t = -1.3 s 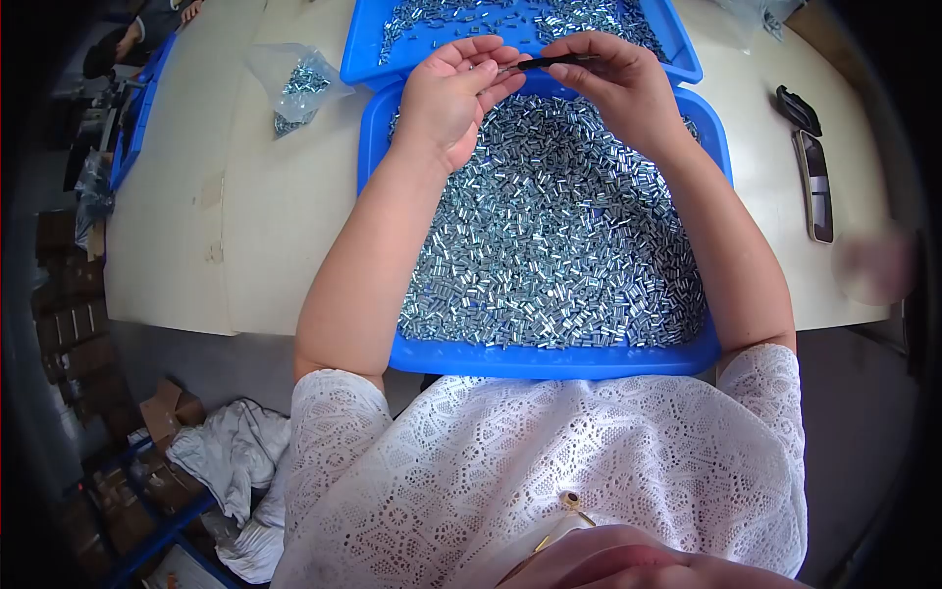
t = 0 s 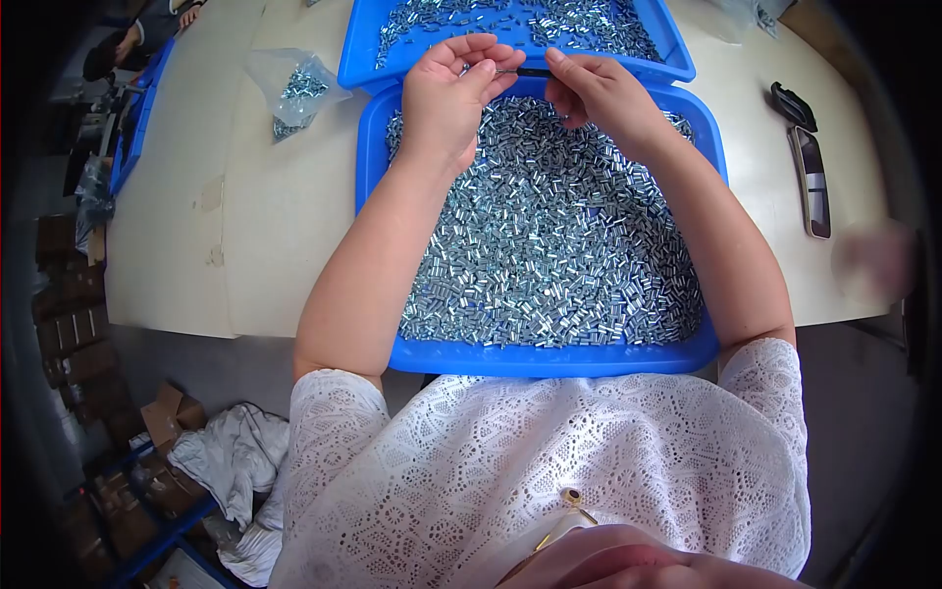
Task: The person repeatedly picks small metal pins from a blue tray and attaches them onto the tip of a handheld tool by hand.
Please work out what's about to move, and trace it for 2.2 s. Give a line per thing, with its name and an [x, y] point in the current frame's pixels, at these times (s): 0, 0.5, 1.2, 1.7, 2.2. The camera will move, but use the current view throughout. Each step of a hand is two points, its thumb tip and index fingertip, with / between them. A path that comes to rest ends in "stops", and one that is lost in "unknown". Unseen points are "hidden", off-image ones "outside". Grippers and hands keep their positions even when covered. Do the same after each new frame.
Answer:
right hand: [542, 64]/[546, 87] [541, 58]/[541, 85] [534, 68]/[540, 85] [543, 68]/[541, 70] [559, 51]/[566, 88]

